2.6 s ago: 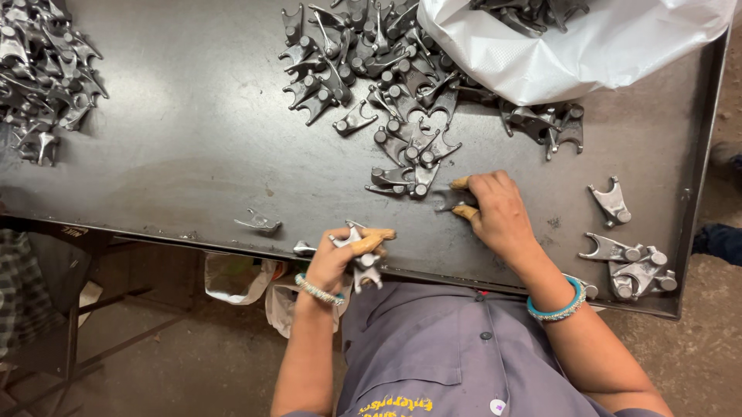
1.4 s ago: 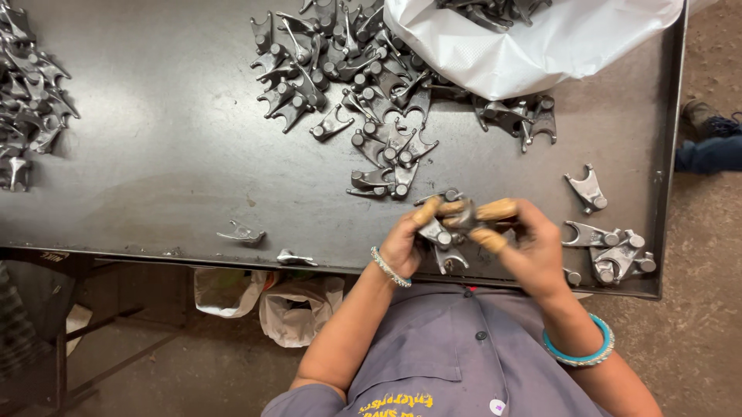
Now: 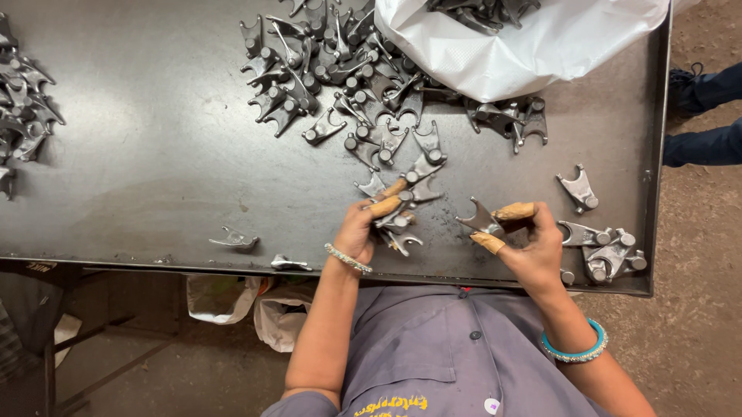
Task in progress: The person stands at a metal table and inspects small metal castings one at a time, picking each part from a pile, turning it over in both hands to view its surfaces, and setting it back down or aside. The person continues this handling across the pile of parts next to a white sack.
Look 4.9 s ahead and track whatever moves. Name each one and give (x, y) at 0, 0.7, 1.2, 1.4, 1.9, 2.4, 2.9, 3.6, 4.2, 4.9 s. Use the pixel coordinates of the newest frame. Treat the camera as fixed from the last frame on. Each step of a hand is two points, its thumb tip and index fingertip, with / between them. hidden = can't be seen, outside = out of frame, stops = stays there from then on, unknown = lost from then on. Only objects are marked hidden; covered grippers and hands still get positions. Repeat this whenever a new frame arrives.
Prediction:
bunch of metal fork castings: (397, 227) (433, 237) (426, 248) (430, 226) hidden hidden hidden hidden hidden hidden
metal fork casting: (481, 220) (496, 220) (441, 233) hidden hidden hidden hidden hidden hidden hidden
metal fork casting: hidden hidden (440, 200) (440, 200) (417, 204) (458, 210) (489, 230) (411, 239) (410, 235) (327, 227)
metal fork casting: (372, 186) (377, 195) (377, 195) (377, 195) (377, 195) (377, 195) (416, 188) (438, 181) (480, 210) (339, 194)
metal fork casting: hidden hidden hidden hidden hidden (364, 230) (415, 223) (455, 227) (455, 227) (451, 207)
left hand: (392, 202)/(403, 187) (421, 218)/(443, 208) (425, 234)/(445, 216) (419, 201)/(437, 183) (478, 58)/(464, 7) (345, 245)/(302, 175) (428, 233)/(388, 186) (401, 204)/(415, 209) (422, 218)/(418, 202) (335, 185)/(338, 196)
right hand: (479, 237)/(507, 215) (513, 224)/(501, 210) (446, 253)/(458, 225) (463, 209)/(472, 191) (424, 216)/(418, 194) (464, 224)/(472, 198) (511, 225)/(499, 200) (458, 201)/(444, 177) (472, 230)/(493, 204) (436, 225)/(452, 186)

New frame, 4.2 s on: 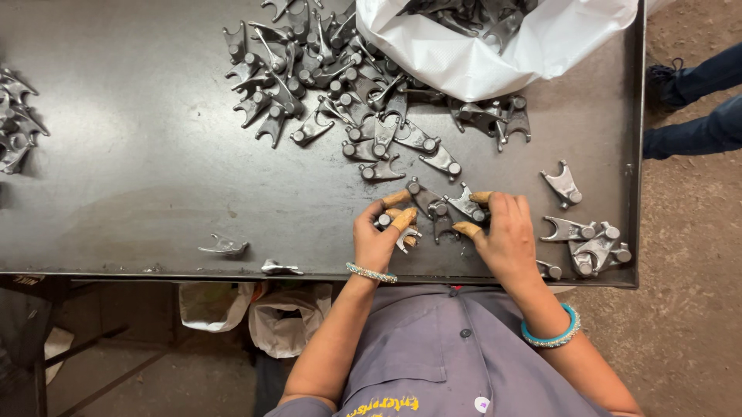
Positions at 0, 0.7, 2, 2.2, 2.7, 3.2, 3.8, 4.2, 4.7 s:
metal fork casting: (399, 232) (315, 227) (71, 93) (139, 142) (388, 241) (427, 264) (411, 261) (401, 263) (396, 250)
metal fork casting: (466, 204) (327, 194) hidden hidden hidden hidden hidden hidden hidden
metal fork casting: (442, 222) (438, 203) hidden hidden (448, 220) (462, 231) (444, 222) (430, 221) (415, 220)
left hand: (410, 215)/(406, 199) (323, 184)/(327, 196) (1, 37)/(32, 36) (94, 99)/(121, 91) (393, 204)/(401, 203) (435, 229)/(442, 231) (420, 219)/(433, 220) (407, 221)/(419, 223) (381, 210)/(405, 214)
right hand: (459, 225)/(479, 199) (424, 222)/(439, 183) unknown

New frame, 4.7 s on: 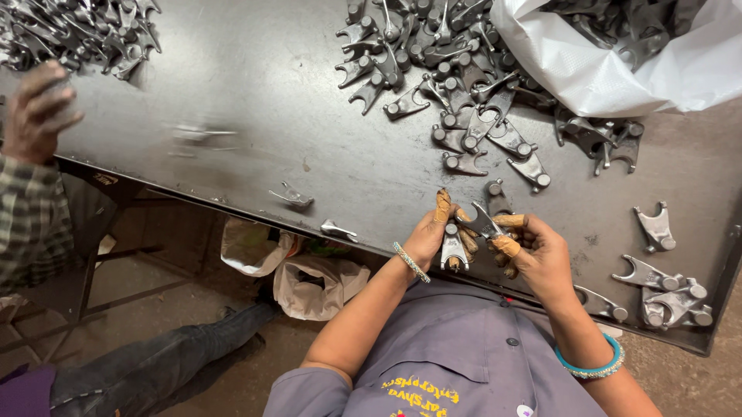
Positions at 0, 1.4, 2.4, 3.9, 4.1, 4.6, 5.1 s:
metal fork casting: (452, 247) (452, 221) (483, 242) (479, 241) (479, 258) (473, 254) (441, 244)
metal fork casting: (497, 198) (510, 217) (540, 241) (538, 241) (537, 236) hidden hidden
metal fork casting: (464, 163) (498, 180) (559, 214) (559, 214) (559, 214) (559, 214) (527, 222)
left hand: (447, 203)/(467, 214) (472, 201)/(470, 165) (500, 226)/(506, 212) (504, 231)/(506, 221) (509, 240)/(513, 238) (498, 221)/(511, 230) (458, 207)/(472, 214)
right hand: (496, 237)/(496, 222) (506, 226)/(517, 207) (558, 240)/(559, 212) (577, 239)/(570, 213) (574, 236)/(565, 209) (559, 235)/(558, 232) (522, 247)/(516, 223)

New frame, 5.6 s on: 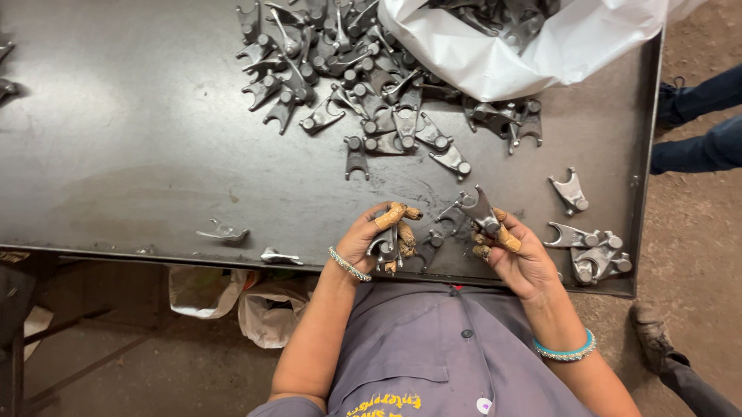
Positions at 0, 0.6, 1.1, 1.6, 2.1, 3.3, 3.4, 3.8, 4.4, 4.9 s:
metal fork casting: (386, 244) (409, 257) (293, 273) (175, 314) (189, 264) (388, 211) (363, 195) (348, 181) (410, 213) (438, 183)
metal fork casting: (485, 217) (460, 228) (240, 258) (119, 311) hidden hidden hidden hidden hidden hidden
metal fork casting: (454, 213) (454, 213) (454, 213) (458, 198) (456, 221) hidden hidden hidden hidden hidden
metal fork casting: (451, 161) (451, 161) (451, 161) (451, 161) (451, 161) (454, 157) (455, 157) (458, 192) (482, 213) (483, 216)
metal fork casting: (356, 156) (356, 156) (356, 156) (356, 156) (356, 156) (356, 156) (358, 148) (341, 154) hidden hidden
left hand: (397, 210)/(413, 214) (429, 231)/(435, 228) (280, 246)/(278, 235) (132, 305)/(146, 300) (152, 237)/(176, 221) (396, 189)/(399, 173) (373, 176)/(366, 152) (347, 159)/(346, 143) (406, 199)/(408, 177) (444, 150)/(456, 142)
right hand: (501, 230)/(490, 212) (493, 237)/(478, 222) (439, 220)/(439, 194) (475, 214)/(479, 198) (456, 240)/(466, 210) (450, 182)/(466, 162) (449, 173)/(468, 149) (459, 205)/(481, 182) (500, 222)/(497, 209) (510, 216)/(498, 210)

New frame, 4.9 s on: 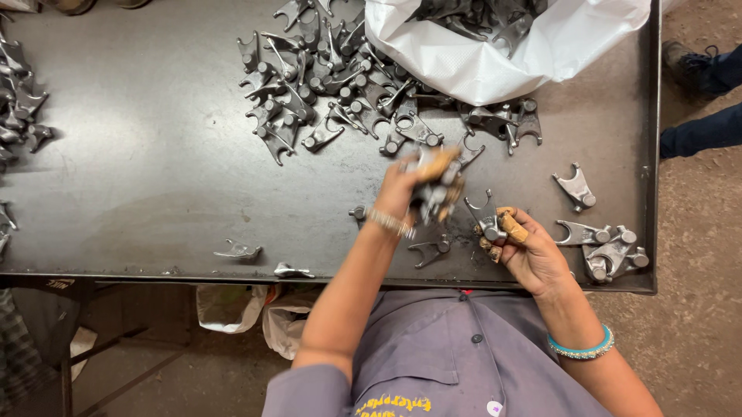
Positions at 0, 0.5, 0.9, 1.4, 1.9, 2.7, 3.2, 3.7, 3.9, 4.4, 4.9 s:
metal fork casting: (487, 220) (480, 222) (438, 230) (164, 276) hidden hidden hidden hidden hidden hidden hidden
metal fork casting: (467, 154) (467, 154) (467, 154) (462, 165) (458, 174) (484, 224) (487, 217) (431, 237) (429, 272) (432, 272) (420, 241)
metal fork casting: hidden hidden (418, 198) (418, 198) (418, 198) (421, 200) (443, 198) (443, 198) (450, 188) (482, 217) (493, 212)
left hand: (435, 161)/(449, 151) (477, 148)/(465, 116) (419, 223)/(418, 218) (162, 290)/(160, 296) (171, 272)/(150, 278) (420, 218)/(400, 191) (429, 214)/(427, 201) (406, 205)/(432, 209) (403, 205)/(410, 207) (440, 277)/(436, 258) (418, 242)/(412, 238)
right hand: (511, 219)/(499, 213) (481, 235)/(509, 212) (442, 236)/(459, 207) (461, 189)/(483, 177) (456, 195)/(476, 185) (475, 242)/(511, 216) (508, 218)/(500, 212) (452, 224)/(452, 211) (443, 201)/(433, 185) (478, 229)/(481, 203) (503, 217)/(507, 197)

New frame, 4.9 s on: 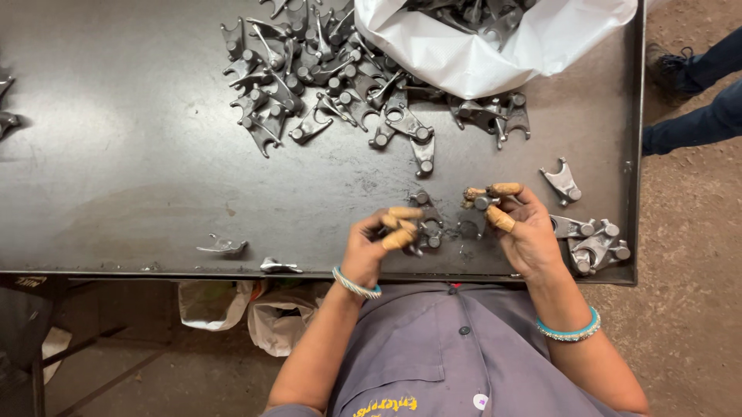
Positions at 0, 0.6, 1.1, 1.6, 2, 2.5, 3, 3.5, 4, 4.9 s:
metal fork casting: (408, 235) (413, 215) (365, 156) (392, 136) (420, 180) (410, 233) (376, 227) (404, 233) (426, 228) hidden
metal fork casting: (481, 206) (467, 215) hidden hidden hidden hidden hidden hidden hidden hidden
metal fork casting: (425, 206) (425, 202) (424, 198) (466, 203) (474, 222) (447, 208) hidden hidden hidden hidden
metal fork casting: (423, 154) (423, 154) (423, 154) (423, 154) (446, 170) (447, 169) (446, 176) (473, 210) (479, 209) (457, 201)
left hand: (407, 236)/(401, 232) (401, 195)/(414, 188) (395, 154)/(382, 131) (406, 143)/(396, 115) (430, 181)/(428, 163) (408, 198)/(425, 194) (368, 202)/(371, 182) (404, 206)/(403, 190) (417, 202)/(423, 186) (448, 189)/(446, 169)
right hand: (491, 212)/(494, 191) (471, 211)/(474, 188) (414, 209)/(427, 178) (461, 214)/(466, 190) (493, 216)/(486, 192) (450, 219)/(453, 192) (425, 206)/(445, 180) (481, 215)/(486, 201) (500, 211)/(491, 203) (473, 211)/(474, 192)

